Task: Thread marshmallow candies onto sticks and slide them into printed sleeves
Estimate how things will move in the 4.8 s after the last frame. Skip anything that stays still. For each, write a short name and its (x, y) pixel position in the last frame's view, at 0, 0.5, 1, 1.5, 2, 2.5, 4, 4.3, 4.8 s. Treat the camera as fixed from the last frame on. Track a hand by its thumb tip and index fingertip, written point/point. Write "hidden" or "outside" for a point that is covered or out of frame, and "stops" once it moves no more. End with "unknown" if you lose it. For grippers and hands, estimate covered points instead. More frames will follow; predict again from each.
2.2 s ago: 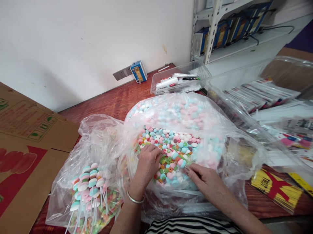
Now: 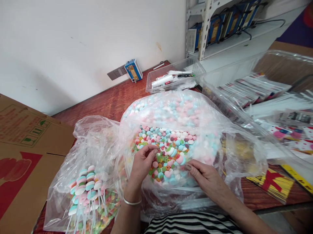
candy skewer on a white stick: (178, 158) (176, 160) (174, 162) (173, 160) (179, 163) (181, 157) (182, 156) (181, 148) (185, 144)
pastel pink and blue marshmallow: hidden hidden hidden hidden hidden hidden hidden (159, 146) (178, 154)
left hand: (157, 150)/(158, 148) (161, 161)/(160, 163) (159, 151)/(159, 153) (162, 148)/(167, 148) (165, 150)/(174, 154) (151, 147)/(153, 142) (157, 149)/(156, 144) (160, 148)/(159, 144) (184, 158)/(181, 149)
right hand: (187, 165)/(186, 175) (186, 167)/(184, 176) (185, 169)/(184, 178) (188, 172)/(179, 168) (189, 171)/(183, 166) (190, 163)/(191, 169) (189, 164)/(187, 169) (184, 158)/(184, 164) (181, 154)/(180, 153)

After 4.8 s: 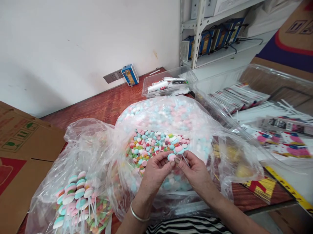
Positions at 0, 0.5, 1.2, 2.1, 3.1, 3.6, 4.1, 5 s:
candy skewer on a white stick: (179, 148) (173, 164) (173, 165) (168, 160) (169, 163) (125, 166) (65, 198) hidden
pastel pink and blue marshmallow: (172, 157) (157, 149) (160, 150) (159, 146) (160, 151) (121, 158) hidden hidden
left hand: (177, 161)/(175, 153) (159, 150)/(157, 145) (160, 153)/(161, 146) (153, 139)/(162, 141) (158, 149)/(163, 151) (128, 167)/(131, 159) (60, 192)/(67, 188) (166, 193)/(166, 181)
right hand: (175, 158)/(174, 157) (183, 175)/(183, 182) (179, 174)/(177, 182) (175, 171)/(169, 169) (178, 179)/(171, 171) unknown

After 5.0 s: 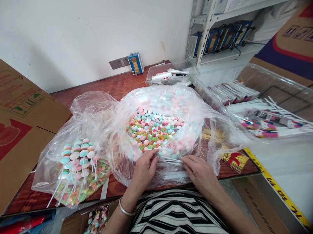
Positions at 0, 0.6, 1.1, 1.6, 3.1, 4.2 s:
white lollipop stick: (170, 159) (172, 156) (191, 151) (186, 139) (172, 146) (171, 146)
left hand: (159, 158)/(160, 150) (167, 155)/(169, 152) (174, 169)/(182, 166) (141, 136)/(144, 133) (135, 117)/(137, 115) (140, 121)/(141, 120)
right hand: (185, 162)/(180, 160) (186, 160)/(179, 156) (192, 147)/(182, 145) (187, 143)/(183, 137) (175, 149)/(169, 147) (174, 149)/(168, 148)

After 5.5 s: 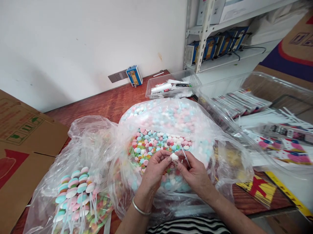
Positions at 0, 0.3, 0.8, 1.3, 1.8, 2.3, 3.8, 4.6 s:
white lollipop stick: (186, 157) (180, 158) (174, 163) (176, 166) (176, 165) (174, 160) (163, 167) (164, 163)
white and pink marshmallow: (174, 157) (172, 156) (164, 152) (166, 154) (169, 155) (173, 159) (156, 161) (157, 156)
left hand: (173, 156)/(172, 155) (175, 158)/(173, 154) (165, 154)/(161, 149) (168, 156)/(165, 152) (170, 157)/(169, 153) (173, 160)/(175, 159) (152, 158)/(152, 158) (147, 150)/(147, 151)
right hand: (176, 161)/(174, 157) (176, 163)/(172, 154) (180, 174)/(170, 166) (180, 173)/(169, 172) (177, 169)/(174, 178) (175, 163)/(172, 169) (168, 171)/(167, 178) (168, 168)/(167, 174)

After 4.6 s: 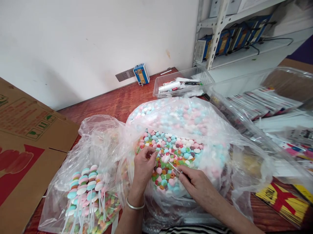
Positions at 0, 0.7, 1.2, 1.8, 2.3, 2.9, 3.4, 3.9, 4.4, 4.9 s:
white lollipop stick: (173, 166) (173, 167) (178, 166) (185, 154) (187, 157) (184, 158) (183, 159) (193, 149) (194, 148) (184, 160)
white and pink marshmallow: (166, 159) (168, 161) (173, 161) (189, 158) (190, 160) (187, 162) (187, 162) (195, 151) (195, 151) (192, 169)
blue and white marshmallow: hidden hidden hidden hidden hidden hidden hidden (176, 146) (183, 152) (173, 147)
left hand: (155, 151)/(155, 152) (163, 157)/(161, 158) (165, 153)/(175, 157) (165, 144)/(167, 141) (159, 136)/(164, 133) (164, 135)/(163, 134) (162, 136)/(160, 134) (178, 147)/(174, 144) (188, 153)/(183, 149) (175, 148)/(173, 144)
right hand: (177, 172)/(176, 179) (180, 174)/(176, 179) (185, 175)/(184, 183) (190, 164)/(193, 173) (193, 167)/(194, 176) (191, 168)/(193, 177) (190, 168)/(193, 177) (194, 159)/(191, 162) (197, 159)/(194, 164) (195, 177)/(194, 187)

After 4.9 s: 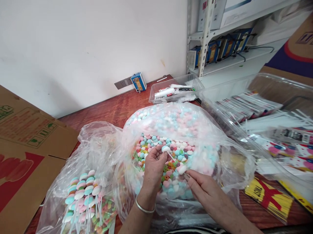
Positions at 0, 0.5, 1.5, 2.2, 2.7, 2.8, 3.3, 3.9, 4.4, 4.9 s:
white lollipop stick: (176, 161) (176, 161) (177, 165) (174, 163) (169, 165) (169, 165) (167, 163) (168, 164) (169, 165) (171, 165)
white and pink marshmallow: (182, 170) (182, 168) (178, 166) (177, 166) (172, 167) (171, 168) (169, 166) (170, 167) (172, 168) (174, 167)
blue and white marshmallow: (166, 150) (167, 150) (173, 159) (168, 158) (164, 160) (164, 160) (162, 158) (163, 159) (165, 161) (167, 160)
left hand: (167, 150)/(166, 146) (169, 151)/(168, 148) (171, 165)/(174, 154) (138, 151)/(140, 149) (147, 155)/(146, 155) (146, 156)/(147, 153) (150, 149)/(150, 148) (156, 155)/(157, 153) (159, 159)/(161, 157) (143, 152)/(143, 151)
right hand: (185, 177)/(184, 187) (184, 174)/(187, 187) (179, 170)/(181, 178) (180, 170)/(185, 181) (176, 172)/(181, 181) (175, 171)/(181, 181) (173, 169)/(177, 179) (174, 171)/(178, 182) (175, 172)/(177, 183) (176, 172)/(178, 182)

